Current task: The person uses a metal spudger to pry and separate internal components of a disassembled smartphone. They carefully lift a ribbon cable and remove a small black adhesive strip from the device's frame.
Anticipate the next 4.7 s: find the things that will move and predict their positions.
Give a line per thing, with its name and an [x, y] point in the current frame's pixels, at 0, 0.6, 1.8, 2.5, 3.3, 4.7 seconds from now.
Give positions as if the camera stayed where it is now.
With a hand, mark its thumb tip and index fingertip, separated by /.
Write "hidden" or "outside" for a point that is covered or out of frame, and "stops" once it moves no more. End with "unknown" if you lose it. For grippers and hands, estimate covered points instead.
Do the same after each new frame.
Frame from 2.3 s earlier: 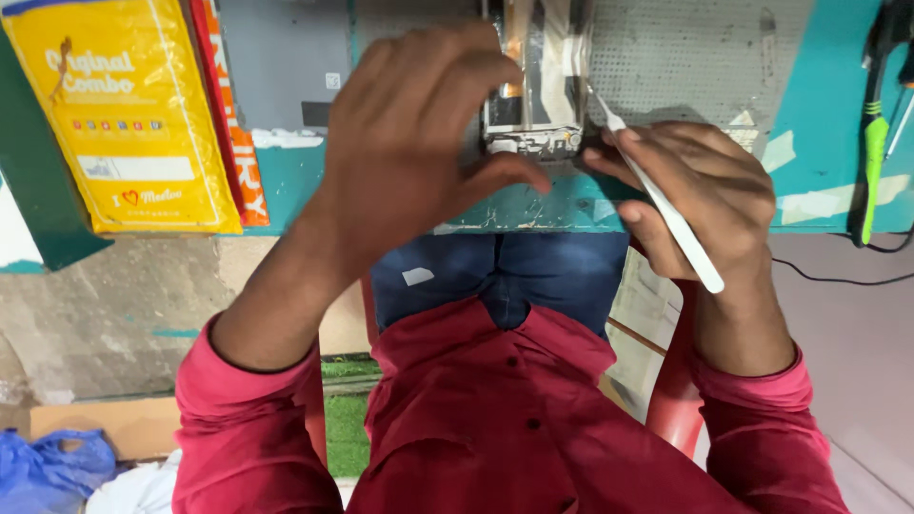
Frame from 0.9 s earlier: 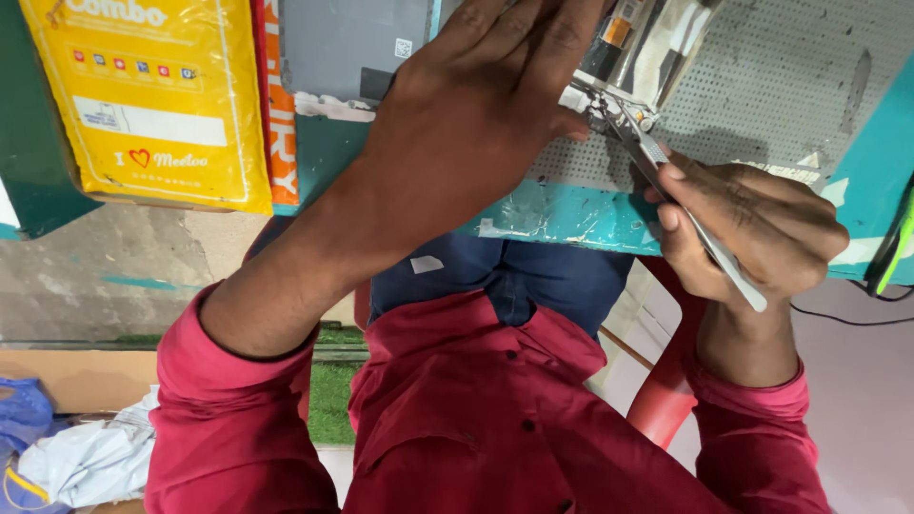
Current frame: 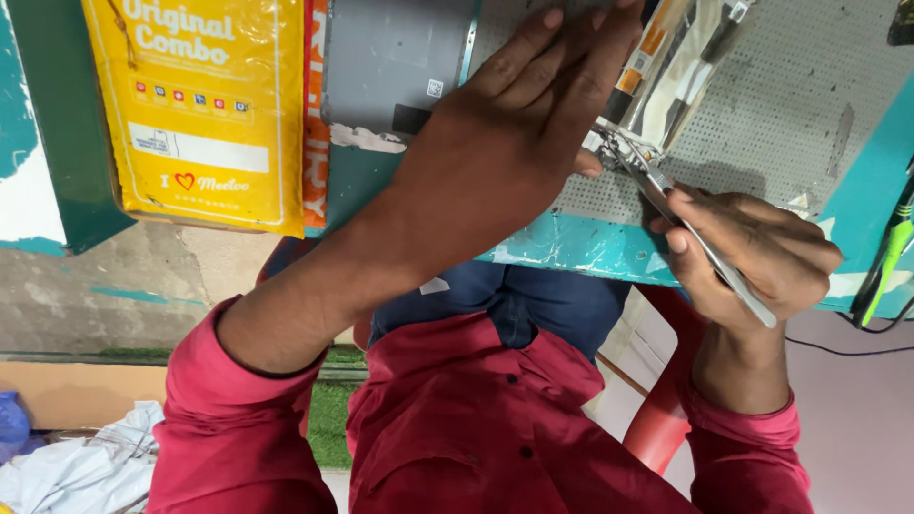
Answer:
disassembled smartphone: [660, 64] [647, 66] [635, 81] [639, 77] stops
left hand: [578, 161]/[606, 28] [564, 165]/[590, 33] [579, 184]/[592, 34] [569, 166]/[584, 38] [555, 174]/[581, 48] [559, 174]/[583, 51]

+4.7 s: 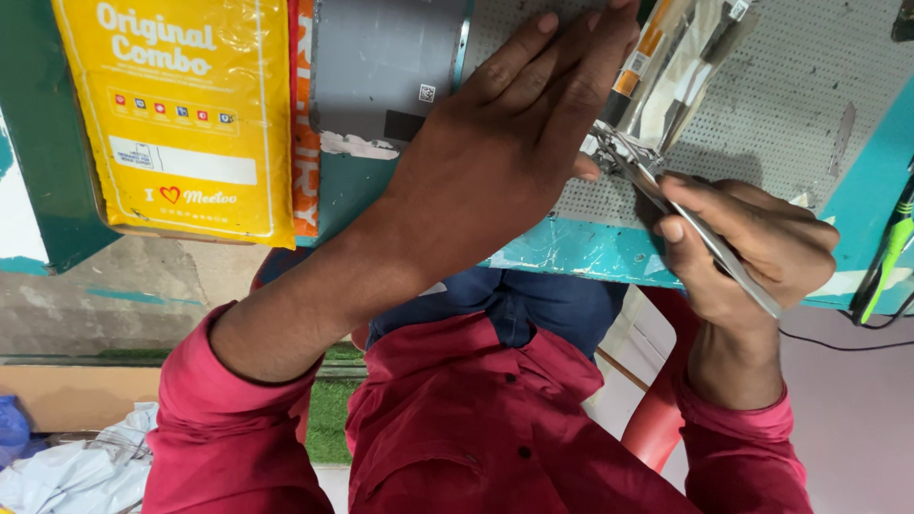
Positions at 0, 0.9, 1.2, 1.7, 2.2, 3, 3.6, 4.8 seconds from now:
metal tweezers: [694, 226] [698, 225] [701, 226] [696, 227] [692, 225] [707, 219] [714, 216] [721, 242]
left hand: [565, 169]/[597, 40] [578, 172]/[606, 40] [583, 176]/[610, 34] [583, 177]/[611, 33] [580, 172]/[606, 39] [578, 169]/[601, 40] [573, 170]/[603, 35] [590, 179]/[618, 41]
right hand: [660, 209]/[685, 172] [663, 215]/[688, 172] [665, 211]/[689, 175] [661, 210]/[686, 173] [659, 213]/[683, 174] [654, 196]/[673, 159] [668, 197]/[688, 158] [691, 226]/[710, 196]

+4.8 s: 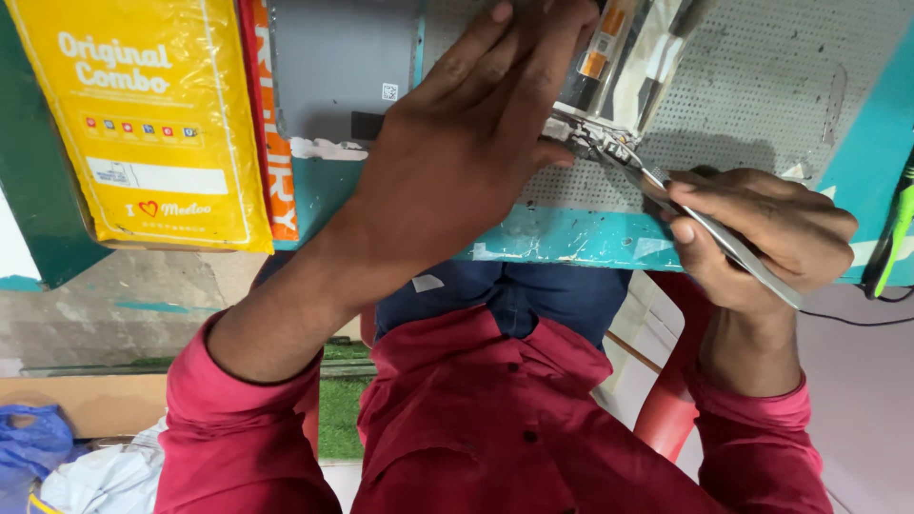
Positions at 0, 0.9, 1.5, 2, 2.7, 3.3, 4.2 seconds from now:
metal tweezers: [703, 223] [655, 259] [655, 266] [660, 270] [670, 268] [675, 273] [682, 272]
disassembled smartphone: [618, 53] [624, 58] [613, 75] [612, 84] [626, 80] [638, 82] [645, 80]
left hand: [560, 167]/[560, 24] [557, 170]/[567, 40] [565, 169]/[572, 42] [565, 177]/[571, 44] [557, 182]/[581, 46] [590, 178]/[596, 35] [596, 178]/[607, 37]
right hand: [670, 208]/[689, 176] [642, 232]/[655, 210] [636, 239]/[653, 218] [640, 244]/[664, 215] [645, 241]/[672, 213] [651, 242]/[669, 220] [653, 246]/[677, 218]

